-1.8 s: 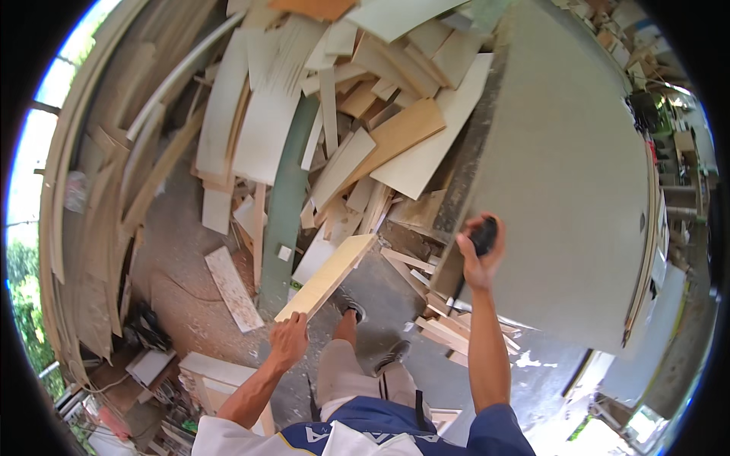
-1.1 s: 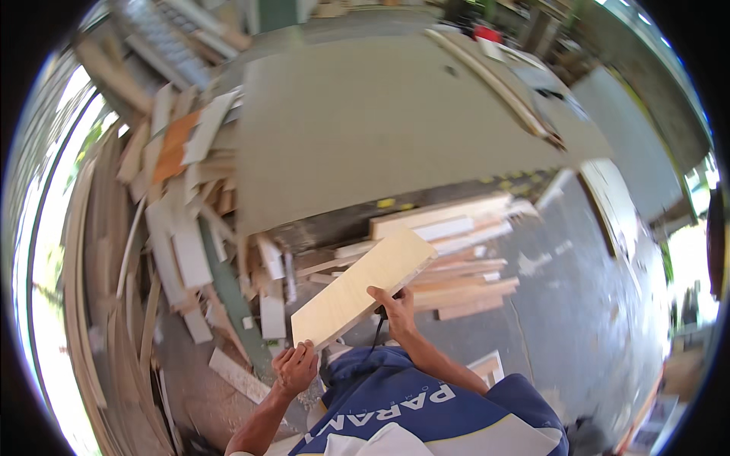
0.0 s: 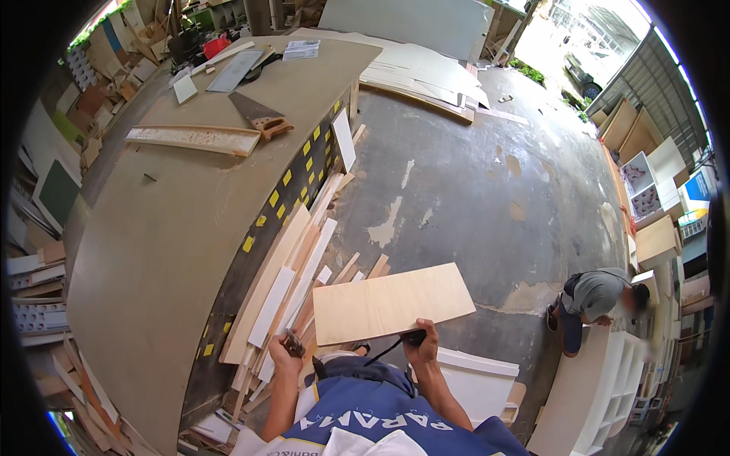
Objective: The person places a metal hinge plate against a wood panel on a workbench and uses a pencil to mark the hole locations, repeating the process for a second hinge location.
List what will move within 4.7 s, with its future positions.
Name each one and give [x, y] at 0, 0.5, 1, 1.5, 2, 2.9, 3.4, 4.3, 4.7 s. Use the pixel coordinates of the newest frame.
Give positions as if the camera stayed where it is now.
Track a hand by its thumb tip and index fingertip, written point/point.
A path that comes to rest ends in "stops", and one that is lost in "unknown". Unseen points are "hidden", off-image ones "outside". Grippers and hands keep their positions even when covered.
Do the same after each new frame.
light plywood panel: [391, 304] [423, 222] [413, 127] [362, 92] [337, 74] [336, 77] [332, 81] stops
metal hinge plate: [293, 344] [336, 187] [369, 127] [332, 99] [316, 85] [323, 79] [323, 77] [326, 82] [316, 94]
black and yellow tape measure: [414, 336] [450, 239] [441, 131] [386, 89] [357, 66] [369, 42] [357, 58] stops
left hand: [282, 333]/[292, 329] [341, 191]/[324, 177] [368, 127]/[356, 121] [329, 99]/[323, 97] [313, 86]/[307, 84] [322, 80]/[314, 78] [323, 75]/[315, 78] [334, 84]/[318, 80] [326, 95]/[308, 93]
right hand: [419, 319]/[416, 314] [450, 234]/[445, 225] [435, 132]/[430, 129] [380, 90]/[377, 90] [350, 70]/[348, 72] [361, 48]/[364, 54] [356, 69]/[355, 69] [358, 73]/[357, 70] [357, 70]/[351, 65]

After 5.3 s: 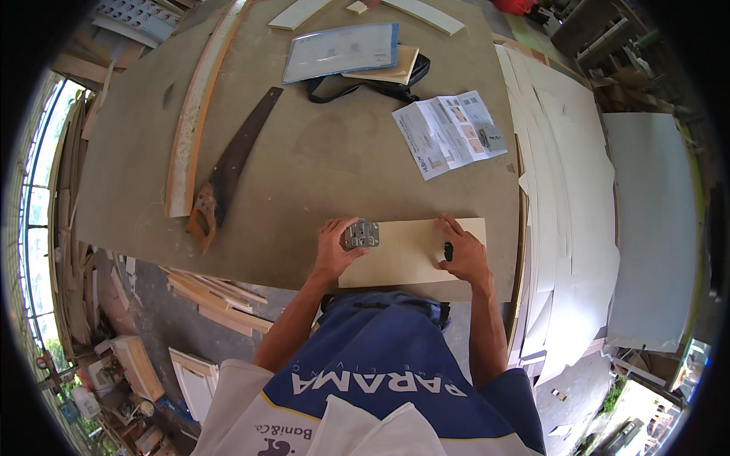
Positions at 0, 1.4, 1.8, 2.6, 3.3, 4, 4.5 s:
metal hinge plate: [360, 235] [381, 245] stops
black and yellow tape measure: [448, 251] [432, 205] stops
left hand: [367, 254]/[356, 219] [379, 264]/[366, 225] [376, 265]/[366, 227] [376, 265]/[367, 223] [375, 262]/[372, 233] stops
right hand: [441, 267]/[438, 223] [405, 249]/[408, 216] [394, 263]/[392, 232] stops

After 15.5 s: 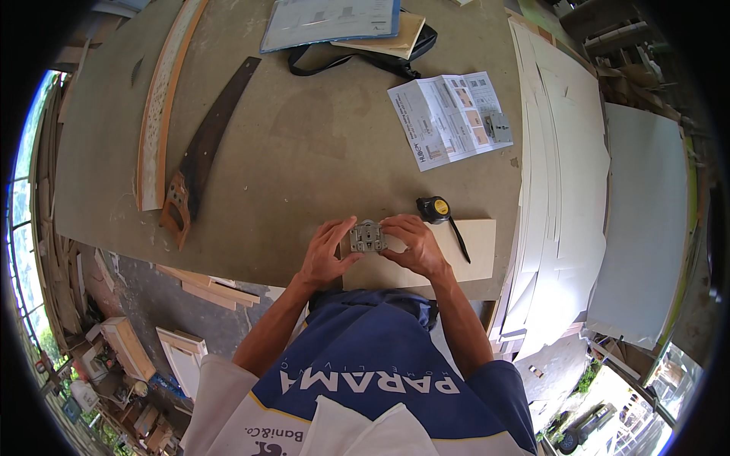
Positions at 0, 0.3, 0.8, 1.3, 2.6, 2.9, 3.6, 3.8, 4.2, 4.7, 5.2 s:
blue and black pencil: hidden hidden hidden hidden hidden [455, 309] [375, 274] [373, 272] [373, 271] [376, 263] [374, 259]
left hand: [360, 257]/[354, 217] [361, 256]/[355, 218] [361, 256]/[355, 218] [358, 249]/[363, 229] [363, 246]/[372, 232] [365, 246]/[374, 231] [376, 249]/[375, 230] [376, 251]/[376, 228] [374, 250]/[377, 227] [368, 245]/[378, 215] [366, 244]/[377, 214]
right hand: [385, 251]/[384, 230] [385, 251]/[384, 231] [384, 252]/[384, 229] [397, 244]/[403, 218] unknown

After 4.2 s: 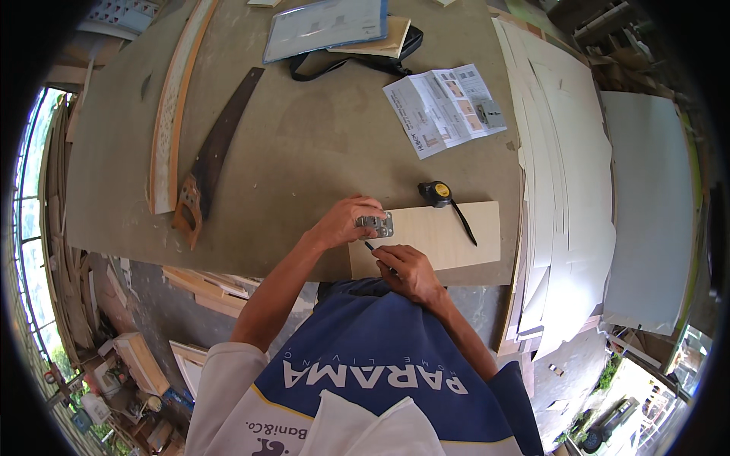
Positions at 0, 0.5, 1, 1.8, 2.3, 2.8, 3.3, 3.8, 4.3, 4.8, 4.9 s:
blue and black pencil: [381, 258] [384, 251] [381, 248] [388, 248] [387, 248] [402, 249] [393, 249] [380, 245] [402, 249] [414, 222] [411, 219]
left hand: [381, 239]/[383, 217] [375, 235]/[383, 205] [373, 234]/[382, 205] [373, 235]/[382, 206] [373, 234]/[381, 204] [373, 231]/[381, 203] stops
right hand: [382, 265]/[377, 253] [390, 271]/[384, 253] [389, 270]/[382, 252] [396, 272]/[389, 251] [394, 268]/[389, 249] [401, 257]/[400, 243] [392, 261]/[391, 245] [382, 261]/[377, 246] [401, 256]/[401, 243] [409, 224]/[411, 219] [408, 221]/[409, 216]

